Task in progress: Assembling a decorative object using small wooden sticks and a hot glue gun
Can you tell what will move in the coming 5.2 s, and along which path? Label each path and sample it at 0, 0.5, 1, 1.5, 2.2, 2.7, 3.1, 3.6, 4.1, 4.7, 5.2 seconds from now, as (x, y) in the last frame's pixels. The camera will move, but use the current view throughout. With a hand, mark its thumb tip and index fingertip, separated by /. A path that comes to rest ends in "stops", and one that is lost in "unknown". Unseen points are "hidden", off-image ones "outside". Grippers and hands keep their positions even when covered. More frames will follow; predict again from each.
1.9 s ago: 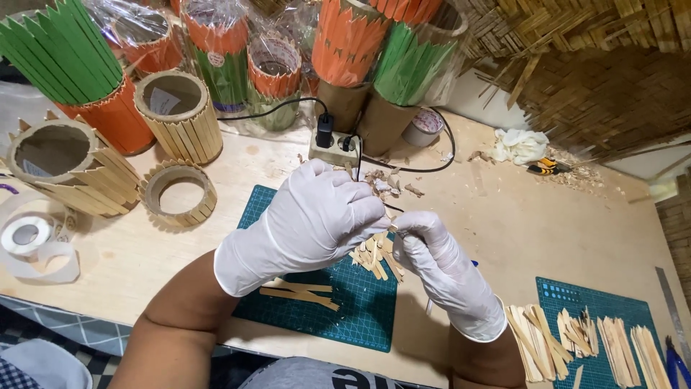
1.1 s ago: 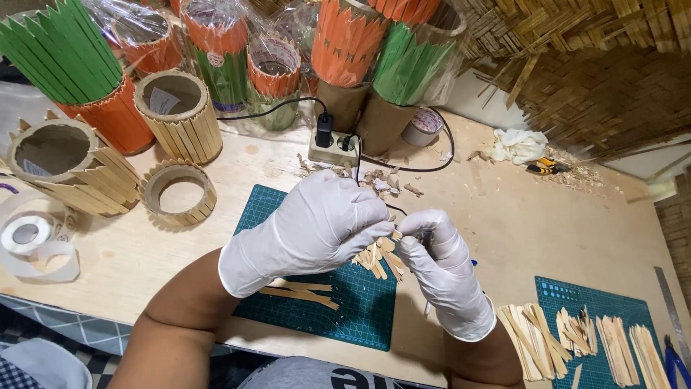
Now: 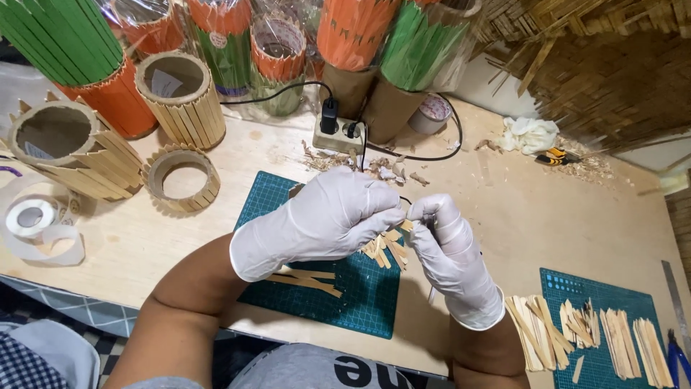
flat wooden craft stick with notched tip: (405, 225) (407, 220) (401, 221) (404, 228) (403, 230) (404, 230) (407, 233) (408, 241) (408, 240) (406, 232) (403, 229)
small metal nail clipper: (426, 223) (429, 223) (425, 243) (419, 236) (420, 231) (416, 237) (416, 242) (419, 248) (433, 246) (432, 237) (417, 232)
left hand: (399, 212)/(397, 222) (398, 204)/(397, 216) (393, 207)/(390, 216) (392, 215)/(387, 225) (391, 215)/(395, 223) (392, 216)/(395, 225) (394, 218)/(393, 230) (395, 228)/(390, 240) (397, 227)/(392, 238) (393, 217)/(391, 229) (390, 217)/(398, 223)
right hand: (414, 221)/(410, 213) (403, 223)/(405, 214) (418, 245)/(402, 245) (412, 239)/(401, 226) (403, 233)/(386, 228) (401, 244)/(390, 226) (401, 254)/(383, 232) (421, 261)/(393, 233) (410, 280)/(400, 249) (436, 243)/(400, 229) (424, 228)/(397, 232)

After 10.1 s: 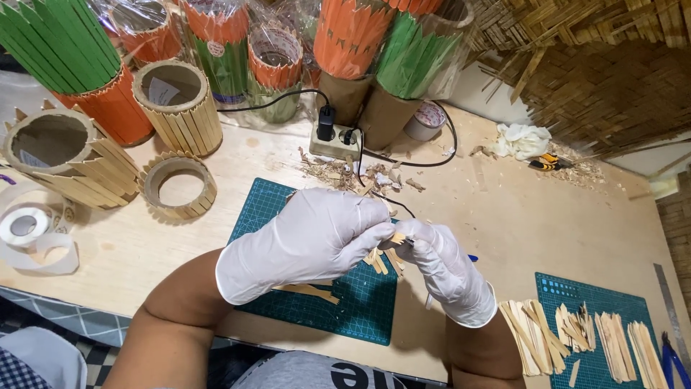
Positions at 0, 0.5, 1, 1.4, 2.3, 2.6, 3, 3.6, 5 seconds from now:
left hand: (378, 223)/(389, 232) (379, 222)/(382, 238) (379, 221)/(392, 227) (381, 227)/(399, 229) (380, 233)/(402, 224) (380, 235)/(401, 223) (384, 240)/(374, 238) (378, 237)/(409, 228) (378, 234)/(369, 244)
right hand: (411, 234)/(391, 241) (414, 232)/(394, 241) (404, 239)/(393, 227) (403, 239)/(391, 226) (407, 242)/(388, 236) (403, 241)/(387, 239) (410, 242)/(385, 242) (401, 244)/(387, 247) (398, 243)/(386, 243)

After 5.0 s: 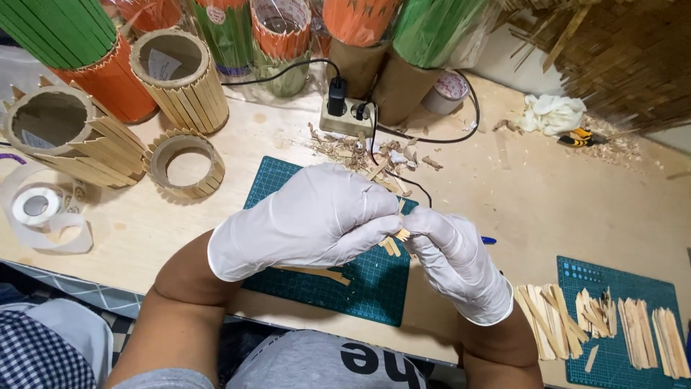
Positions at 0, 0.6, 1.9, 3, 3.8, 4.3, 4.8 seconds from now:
right hand: (413, 229)/(401, 229) (410, 237)/(402, 226) (416, 238)/(404, 226) (411, 235)/(401, 225) (401, 236)/(402, 224) (399, 233)/(399, 224) (400, 230)/(396, 226)

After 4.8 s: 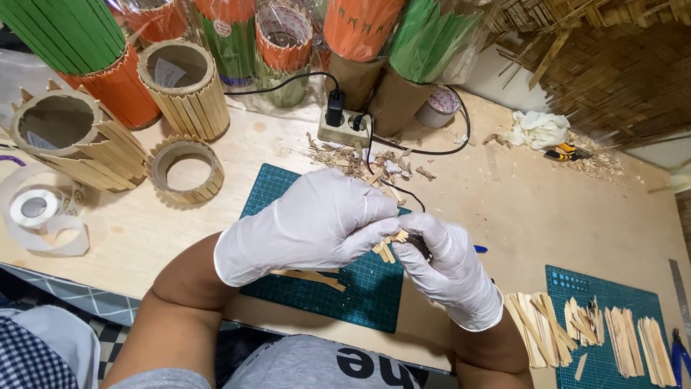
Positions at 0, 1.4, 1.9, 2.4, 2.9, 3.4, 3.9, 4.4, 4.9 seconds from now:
flat wooden craft stick with notched tip: (401, 236) (402, 230) (398, 240) (396, 246) (396, 246) (402, 230) (409, 220) stops
small metal nail clipper: (418, 245) (414, 233) hidden hidden hidden (447, 242) (432, 229) stops
left hand: (390, 221)/(388, 230) (391, 217)/(396, 225) (392, 228)/(387, 240) (392, 231)/(382, 246) (390, 232)/(377, 247) (398, 216)/(388, 226) (391, 212)/(388, 206) (392, 210)/(385, 205) (399, 208)/(388, 205)
right hand: (397, 235)/(393, 231) (409, 235)/(401, 235) (399, 244)/(389, 238) (396, 247)/(385, 238) (396, 247)/(385, 238) (433, 250)/(419, 226) (426, 234)/(412, 219) stops

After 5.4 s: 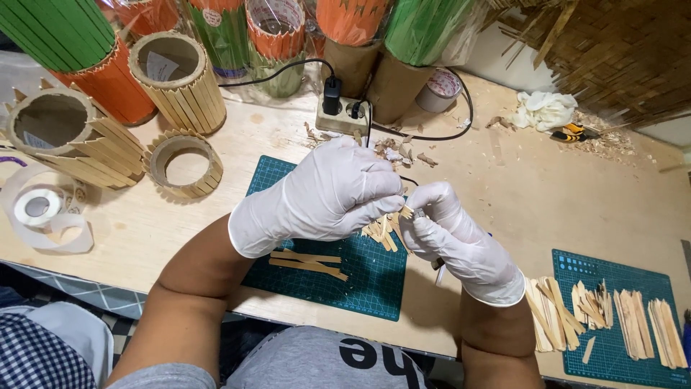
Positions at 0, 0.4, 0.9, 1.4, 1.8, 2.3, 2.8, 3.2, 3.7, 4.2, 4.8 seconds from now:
flat wooden craft stick with notched tip: (405, 211) (410, 194) (424, 189) (427, 188) (424, 183) (423, 172) (407, 160) (384, 254) (335, 273) (325, 257) (325, 257)
small metal nail clipper: (440, 216) (452, 217) (467, 218) (457, 209) (449, 200) (439, 207) (475, 167) (527, 244) (582, 326) (583, 315) (581, 301)
left hand: (398, 197)/(397, 196) (412, 200)/(409, 190) (404, 191)/(411, 198) (407, 199)/(428, 199) (415, 198)/(440, 182) (413, 181)/(445, 151) (397, 172)/(433, 157) (367, 258)/(406, 234) (327, 274)/(337, 259) (314, 296)/(324, 282) (302, 284)/(313, 271)
right hand: (416, 223)/(405, 208) (430, 215)/(423, 199) (427, 193)/(449, 191) (439, 184)/(446, 188) (437, 179)/(444, 182) (425, 173)/(424, 194) (467, 150)/(456, 131) (576, 236)/(560, 204) (569, 311)/(555, 292) (565, 303)/(565, 296) (562, 295)/(563, 291)

